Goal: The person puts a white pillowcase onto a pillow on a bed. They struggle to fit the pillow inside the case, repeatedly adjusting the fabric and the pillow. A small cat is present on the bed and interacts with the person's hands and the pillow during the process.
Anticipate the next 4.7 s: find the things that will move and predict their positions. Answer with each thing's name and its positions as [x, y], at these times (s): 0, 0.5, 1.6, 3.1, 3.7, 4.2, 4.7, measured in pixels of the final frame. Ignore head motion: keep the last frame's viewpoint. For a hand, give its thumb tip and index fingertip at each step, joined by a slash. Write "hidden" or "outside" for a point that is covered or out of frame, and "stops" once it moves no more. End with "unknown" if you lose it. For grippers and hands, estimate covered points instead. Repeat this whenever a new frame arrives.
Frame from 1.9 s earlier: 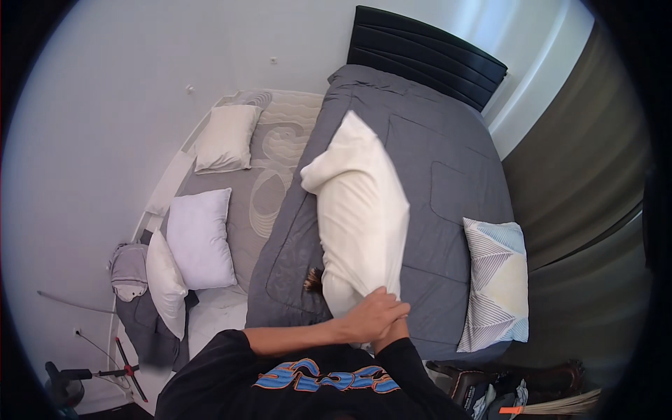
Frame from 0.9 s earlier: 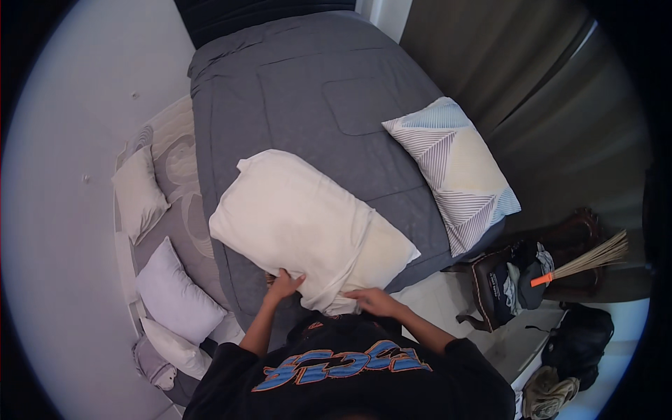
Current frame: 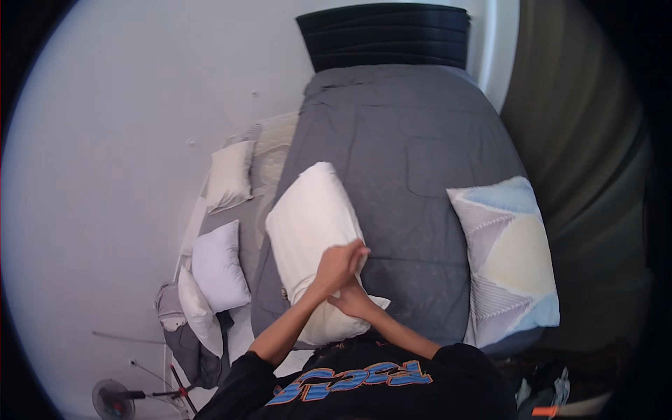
white pillowcase: [315, 241] [338, 200] [308, 245] [348, 218] [341, 229] [342, 226] [305, 238]
cream pillow: [320, 257] [344, 203] [311, 249] [348, 221] [342, 232] [354, 225] [304, 243]
left hand: [367, 251]/[361, 251] [312, 292]/[308, 287] [332, 237]/[337, 235] [319, 222]/[317, 213] [301, 238]/[295, 238] [309, 286]/[300, 286] [309, 256]/[317, 236]
right hand: [326, 294]/[327, 274] [317, 232]/[321, 219] [367, 262]/[381, 254] [321, 273]/[316, 241] [327, 279]/[316, 256] [326, 217]/[332, 200] [295, 291]/[285, 275]

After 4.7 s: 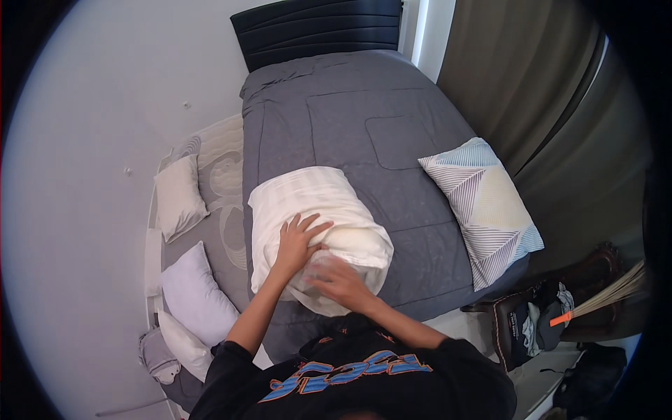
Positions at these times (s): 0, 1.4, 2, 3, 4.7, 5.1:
white pillowcase: [318, 231] [290, 216] [291, 219] [299, 226] [296, 219] [293, 212]
cream pillow: [318, 236] [291, 221] [291, 223] [300, 232] [296, 222] [293, 215]
left hand: [324, 249]/[330, 225] [257, 210]/[262, 195] [294, 240]/[299, 233] [333, 291]/[324, 281] [328, 250]/[336, 220] [314, 218]/[317, 205]
right hand: [324, 290]/[311, 276] [319, 224]/[322, 195] [335, 247]/[332, 227] [324, 218]/[328, 201] [357, 230]/[359, 224] [347, 230]/[348, 221]

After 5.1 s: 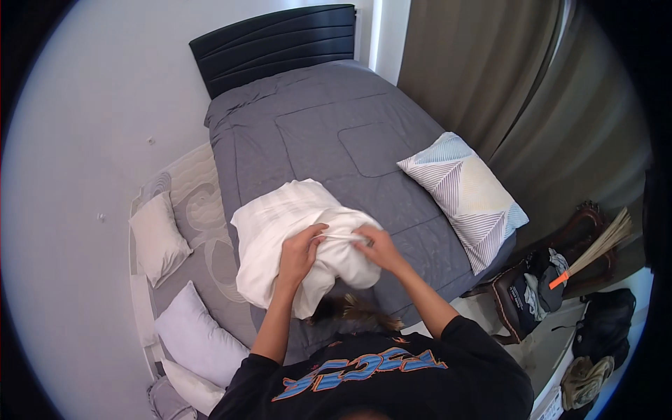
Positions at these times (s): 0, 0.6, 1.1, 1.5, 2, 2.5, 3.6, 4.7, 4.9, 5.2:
white pillowcase: [299, 236] [301, 245] [304, 234] [311, 237] [304, 237] [314, 237] [294, 234] [291, 245] stops
cream pillow: [299, 239] [301, 247] [304, 237] [312, 239] [306, 240] [316, 238] [295, 235] [292, 247] stops
left hand: [323, 238]/[325, 225] [319, 258]/[317, 252] [306, 230]/[307, 220] [297, 290]/[278, 282] [283, 292]/[268, 290] [296, 281]/[283, 279] [281, 266]/[277, 263] [271, 276]/[267, 268] [269, 285]/[264, 275] [248, 269]/[249, 258]
right hand: [354, 244]/[354, 235] [348, 242]/[347, 238] [321, 255]/[314, 239] [342, 229]/[341, 220] [340, 239]/[339, 222] [315, 272]/[307, 263] [283, 248]/[279, 238] [302, 284]/[300, 270] [313, 269]/[315, 257] [297, 258]/[297, 249]

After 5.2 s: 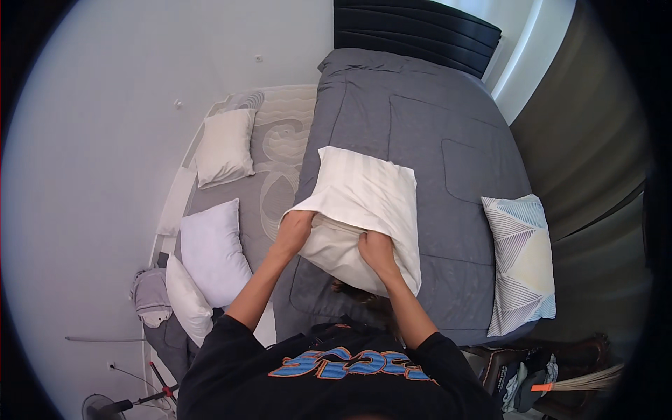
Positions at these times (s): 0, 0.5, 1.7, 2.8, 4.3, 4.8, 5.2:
white pillowcase: [359, 218] [362, 215] [370, 208] [393, 213] [385, 221] [371, 216] [357, 223]
cream pillow: [359, 222] [361, 217] [370, 212] [392, 218] [383, 227] [370, 218] [357, 226]
left hand: [311, 218]/[316, 208] [313, 196]/[327, 182] [313, 189]/[303, 182] [362, 187]/[381, 178] [356, 189]/[365, 175] [383, 213]/[390, 199] [374, 256]/[360, 225]
right hand: [360, 231]/[364, 224] [313, 216]/[315, 207] [375, 202]/[383, 188] [360, 196]/[370, 172] [431, 264]/[436, 252] [412, 224]/[413, 220] [398, 257]/[400, 248]

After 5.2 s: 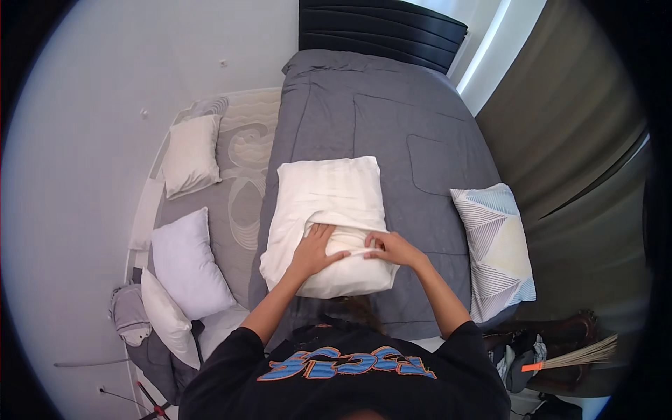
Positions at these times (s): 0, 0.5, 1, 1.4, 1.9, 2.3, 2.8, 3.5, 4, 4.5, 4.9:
white pillowcase: [328, 224] [336, 236] [337, 235] [344, 239] [344, 238] [340, 250] [336, 249] [377, 247] [387, 255] [385, 247] [360, 250]
cream pillow: [328, 227] [335, 238] [337, 238] [344, 239] [344, 238] [340, 250] [336, 249] [377, 247] [387, 255] [385, 247] [360, 250]
brown feather duster: [355, 308] [355, 308] [355, 308] [355, 308] [355, 308] [355, 308] [355, 308] [355, 308] [355, 308] [374, 314] [450, 312]
left hand: [347, 256]/[331, 226] [361, 294]/[361, 271] [338, 273]/[345, 252] [352, 287]/[360, 282] [379, 310]/[383, 306] [335, 358]/[330, 358] [287, 337]/[278, 333] [360, 311]/[365, 282] [318, 224]/[302, 221] [322, 214]/[319, 212] [281, 249]/[273, 252]
right hand: [371, 255]/[372, 246] [395, 285]/[396, 281] [393, 297]/[395, 293] [381, 304]/[384, 287] [370, 295]/[372, 276] [402, 310]/[403, 295] [400, 326]/[398, 319] [447, 247]/[456, 235] [397, 328]/[399, 327] [363, 318]/[367, 312] [436, 334]/[436, 324]

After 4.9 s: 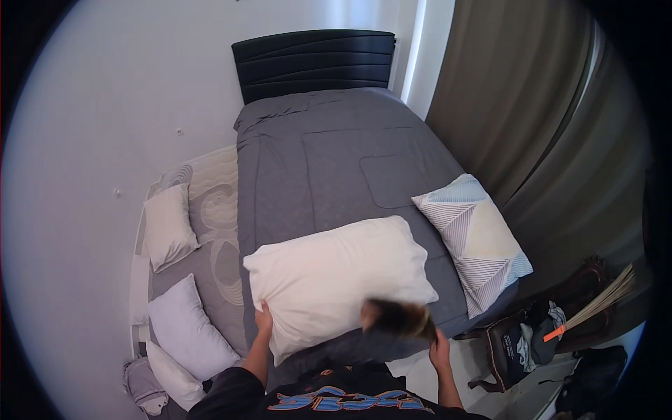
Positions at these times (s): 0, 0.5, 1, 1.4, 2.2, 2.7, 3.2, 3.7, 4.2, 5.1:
white pillowcase: [338, 281] [337, 295] [338, 299] [339, 293] [339, 291] [344, 290] [337, 286] [321, 252] [341, 265] [335, 273]
cream pillow: [338, 281] [337, 295] [338, 299] [339, 293] [339, 291] [344, 290] [337, 286] [321, 252] [341, 265] [335, 273]
brown feather duster: [401, 318] [394, 261] [378, 261] [338, 333] [416, 257] [418, 233] [420, 232] [415, 225] [429, 254] [336, 270]
left hand: [263, 298]/[258, 302] [277, 343]/[272, 342] [279, 347]/[272, 351] [272, 343]/[270, 346] [264, 276]/[257, 277] [260, 292]/[265, 298] [254, 288]/[263, 289] [241, 259]/[241, 248] [294, 322]/[283, 316] [295, 339]/[290, 322]
right hand: [433, 339]/[430, 330] [414, 275]/[414, 279] [393, 268]/[392, 269] [349, 313]/[347, 312] [424, 291]/[423, 293] [431, 265]/[432, 269] [428, 258]/[434, 265] [404, 254]/[410, 252] [405, 285]/[402, 293] [370, 275]/[369, 276]

